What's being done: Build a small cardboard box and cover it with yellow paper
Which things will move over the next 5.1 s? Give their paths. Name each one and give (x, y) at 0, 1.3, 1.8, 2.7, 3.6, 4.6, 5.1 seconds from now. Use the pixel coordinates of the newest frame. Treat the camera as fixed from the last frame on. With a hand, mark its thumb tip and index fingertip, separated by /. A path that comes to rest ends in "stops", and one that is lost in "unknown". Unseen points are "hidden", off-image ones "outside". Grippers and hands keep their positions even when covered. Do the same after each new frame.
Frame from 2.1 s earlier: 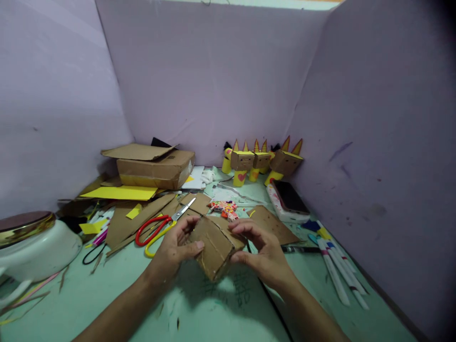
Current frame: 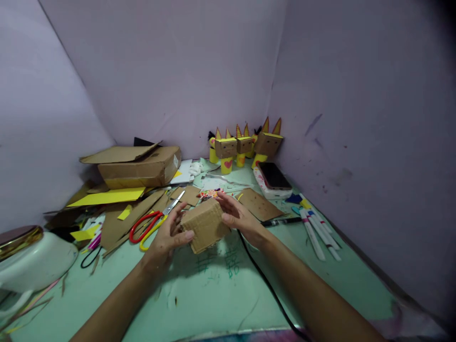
small brown cardboard box: (206, 225) (203, 225) (197, 226) (196, 232) hidden (190, 227) (189, 225)
left hand: (194, 230)/(188, 204) (184, 225)/(179, 202) (180, 202)/(188, 193) (176, 209)/(188, 206) (181, 223)/(184, 204) (196, 237)/(184, 205) (200, 236)/(182, 206)
right hand: (222, 216)/(214, 193) (207, 246)/(210, 204) (205, 198)/(205, 193) (211, 208)/(204, 208) unknown

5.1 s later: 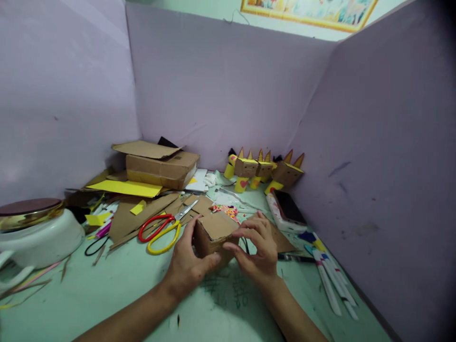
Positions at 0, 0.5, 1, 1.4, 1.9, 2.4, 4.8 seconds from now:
left hand: (222, 253)/(203, 216) (220, 246)/(197, 214) (218, 245)/(194, 214) (219, 244)/(195, 214) (219, 244)/(197, 214) (214, 236)/(202, 215) unknown
right hand: (226, 241)/(231, 238) (241, 235)/(237, 235) (249, 230)/(251, 252) (234, 238)/(233, 238) (234, 239)/(234, 244) (261, 222)/(260, 243) unknown

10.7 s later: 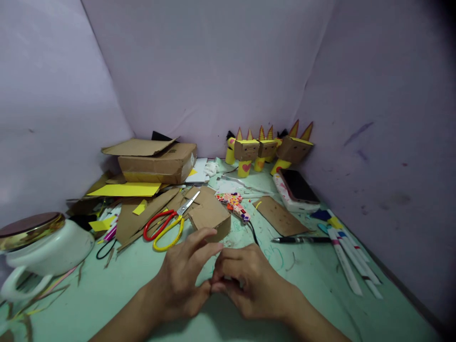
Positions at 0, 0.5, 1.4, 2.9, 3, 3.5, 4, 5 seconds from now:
small brown cardboard box: (210, 219) (210, 219) (211, 224) (220, 234) (218, 233) (244, 225) (208, 229) (225, 235)
left hand: (209, 275)/(219, 248) (216, 290)/(198, 240) (209, 239)/(200, 210) (202, 237)/(195, 216) (196, 231)/(187, 212) (198, 242)/(190, 210) (206, 252)/(187, 206) (221, 248)/(226, 248)
right hand: (214, 287)/(213, 292) (242, 243)/(249, 268) (222, 231)/(221, 209) (224, 250)/(235, 200) (225, 247)/(233, 204) (253, 208)/(241, 214) (236, 228)/(238, 201) (239, 249)/(237, 245)

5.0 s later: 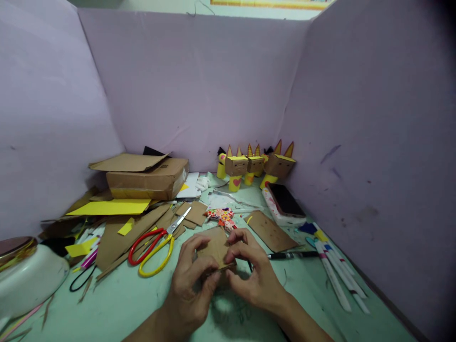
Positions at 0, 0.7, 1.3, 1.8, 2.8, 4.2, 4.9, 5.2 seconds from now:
small brown cardboard box: (216, 255) (220, 254) (218, 254) (217, 255) (216, 254) (213, 255) (195, 244) (198, 244)
left hand: (212, 270)/(217, 269) (217, 273)/(220, 272) (213, 273)/(217, 272) (215, 273)/(215, 273) (218, 272)/(223, 274) (219, 280)/(192, 227) (187, 240)/(190, 227) (193, 237)/(195, 229)
right hand: (230, 270)/(228, 265) (235, 272)/(234, 267) (236, 272)/(234, 268) (236, 272)/(234, 268) (233, 270)/(230, 269) (224, 284)/(224, 232) (213, 249)/(216, 217) (212, 249)/(214, 229)

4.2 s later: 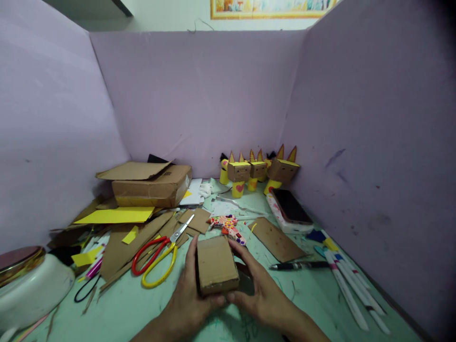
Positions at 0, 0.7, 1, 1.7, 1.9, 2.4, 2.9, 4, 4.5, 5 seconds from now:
small brown cardboard box: (217, 266) (198, 254) (201, 254) (213, 251) (215, 255) (215, 257) (218, 259) (214, 278) (216, 269) (215, 268)
left hand: (223, 293)/(195, 235) (189, 250)/(193, 235) (195, 246)/(198, 238) (209, 274)/(196, 227) (213, 283)/(196, 232) (206, 235)/(206, 224) (209, 235)/(199, 222) (191, 235)/(202, 235) (191, 252)/(203, 236) (188, 256)/(200, 231)
right hand: (227, 297)/(227, 241) (216, 261)/(219, 225) (215, 260)/(218, 238) (238, 233)/(222, 228) (229, 245)/(226, 225) (222, 233)/(220, 223) (226, 232)/(218, 222) unknown

